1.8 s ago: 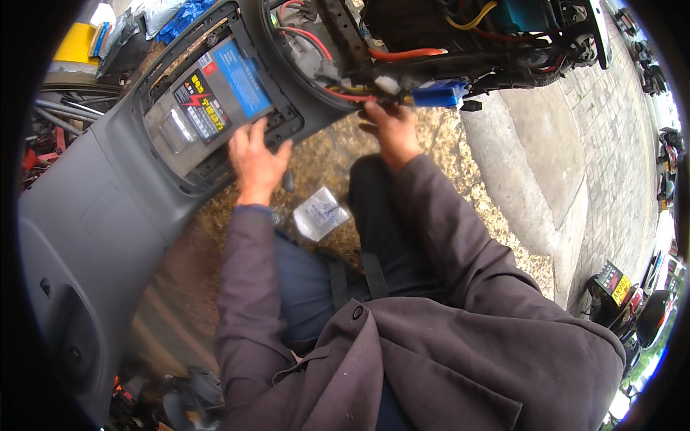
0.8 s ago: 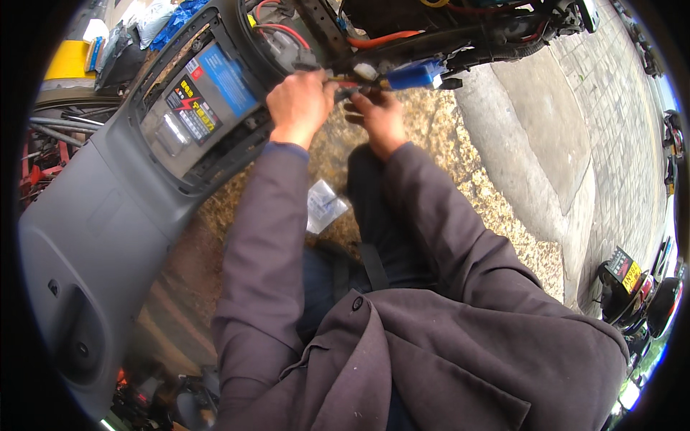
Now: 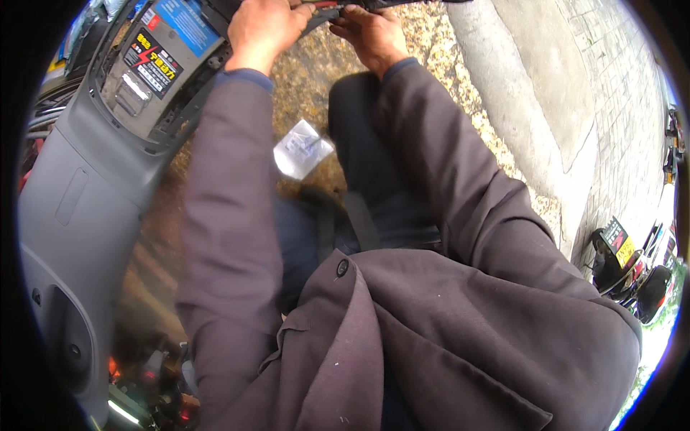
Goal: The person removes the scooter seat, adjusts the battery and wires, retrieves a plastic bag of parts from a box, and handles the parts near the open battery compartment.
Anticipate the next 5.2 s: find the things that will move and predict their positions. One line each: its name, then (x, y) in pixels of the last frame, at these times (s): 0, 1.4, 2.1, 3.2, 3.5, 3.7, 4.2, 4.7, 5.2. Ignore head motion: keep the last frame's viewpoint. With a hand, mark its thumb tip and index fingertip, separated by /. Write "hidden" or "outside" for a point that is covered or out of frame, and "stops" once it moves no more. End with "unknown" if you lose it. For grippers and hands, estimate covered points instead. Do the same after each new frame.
grey plastic scooter body panel: (92, 178) (102, 150) (98, 169) (90, 169) (88, 171) (90, 172) (89, 172) (73, 180) (80, 183)
left hand: (310, 5)/(293, 5) (303, 12)/(280, 10) (302, 11)/(294, 5) (302, 17)/(299, 9) (303, 17)/(300, 10) (304, 17)/(301, 9) (309, 25)/(301, 12) (307, 34)/(293, 10) (271, 64)/(243, 51)
right hand: (349, 7)/(345, 4) (319, 11)/(330, 1) (332, 8)/outside (311, 11)/(322, 1) (323, 13)/outside (337, 8)/(347, 4) (333, 8)/outside stops

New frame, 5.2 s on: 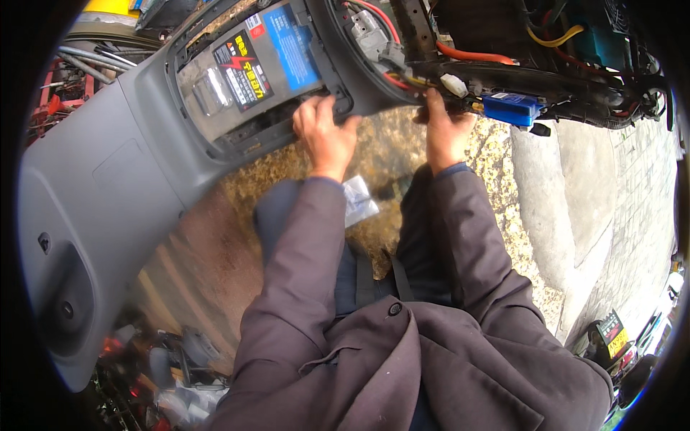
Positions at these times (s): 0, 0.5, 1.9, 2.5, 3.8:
grey plastic scooter body panel: (135, 156) (133, 143) (154, 143) (113, 174) (133, 164)
left hand: (355, 120)/(335, 99) (354, 121)/(325, 88) (193, 193)/(196, 209) (98, 309)/(95, 326) (76, 348)/(71, 365)
right hand: (430, 89)/(434, 83) (425, 99)/(432, 95) (304, 53)/(317, 53) (299, 58)/(312, 57) (296, 63)/(306, 60)

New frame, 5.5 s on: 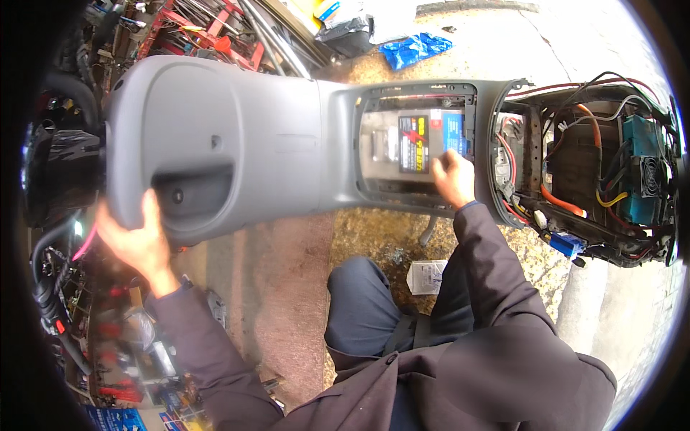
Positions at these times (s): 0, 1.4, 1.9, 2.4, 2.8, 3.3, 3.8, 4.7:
grey plastic scooter body panel: (282, 145) (284, 139) (278, 163) (278, 163) hidden hidden hidden hidden
left hand: (145, 190)/(102, 195) (151, 209)/(115, 199) (190, 332)/(160, 282) outside/(196, 415) (151, 376)/(154, 363) (143, 311)/(148, 303) (144, 271)/(151, 264) (145, 275)/(154, 277)
right hand: (437, 161)/(443, 165) (343, 276)/(353, 274) (327, 377)/(341, 370) (297, 396)/(319, 397) (284, 411)/(300, 415) (230, 358)/(243, 364) (211, 378)/(219, 385) (151, 285)/(160, 288)

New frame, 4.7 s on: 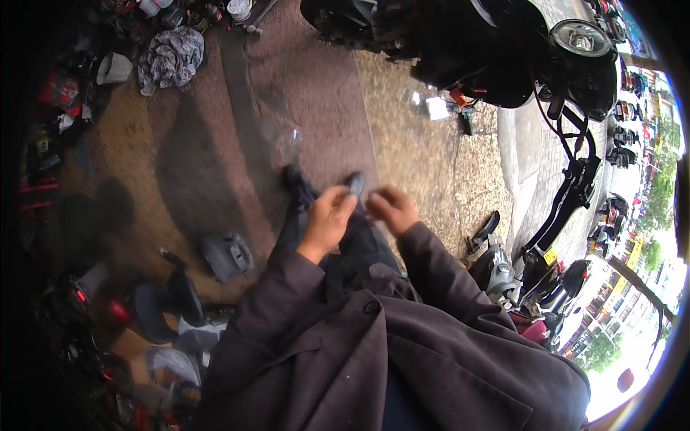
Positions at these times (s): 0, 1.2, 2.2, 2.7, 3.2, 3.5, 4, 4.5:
left hand: (352, 197)/(350, 191) (264, 49)/(272, 55) (155, 78)/(163, 80) (67, 201)/(70, 202) (71, 252)/(74, 248) (63, 247)/(65, 243) (38, 254)/(41, 250) (40, 265)/(42, 262)
right hand: (372, 196)/(368, 195) (309, 33)/(314, 46) (319, 38)/(324, 43) (160, 69)/(169, 67) (88, 127)/(92, 119) (52, 169)/(53, 166) (50, 157)/(52, 151) unknown

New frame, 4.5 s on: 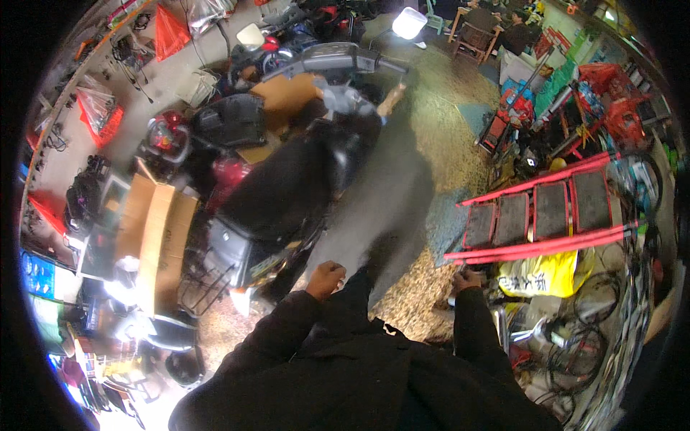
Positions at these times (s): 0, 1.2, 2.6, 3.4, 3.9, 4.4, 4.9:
left hand: (344, 271)/(345, 273) (397, 158)/(395, 160) (363, 74)/(364, 79) (315, 113)/(317, 113) (319, 128)/(325, 137) (326, 124)/(326, 130) (326, 122)/(326, 128)
right hand: (455, 277)/(454, 280) (459, 88)/(461, 92) (358, 50)/(360, 50) (338, 83)/(339, 84) (319, 107)/(321, 108) (294, 129)/(289, 133) (278, 131)/(261, 136)

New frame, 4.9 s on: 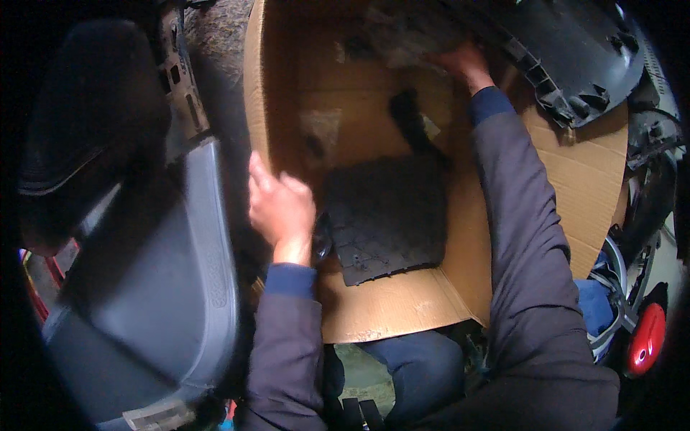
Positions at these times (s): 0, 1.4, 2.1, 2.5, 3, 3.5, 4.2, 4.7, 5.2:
crumpled clear plastic bag: (408, 34) (400, 70) (382, 79) (361, 82) (373, 75) (375, 87) (386, 100) (379, 145) (376, 158)
left hand: (280, 175)/(253, 153) (277, 179)/(253, 155) (277, 179)/(253, 155) (278, 180)/(253, 156) (279, 177)/(253, 154) (280, 173)/(250, 153) (341, 123)/(331, 121) (347, 124)/(339, 118) (339, 118)/(332, 106)
right hand: (421, 60)/(448, 24) (426, 67)/(431, 61) (405, 92)/(414, 75) (386, 80)/(386, 71) (412, 70)/(411, 55) (420, 72)/(419, 55) (426, 117)/(426, 110) (406, 169)/(404, 163) (401, 179)/(401, 170)

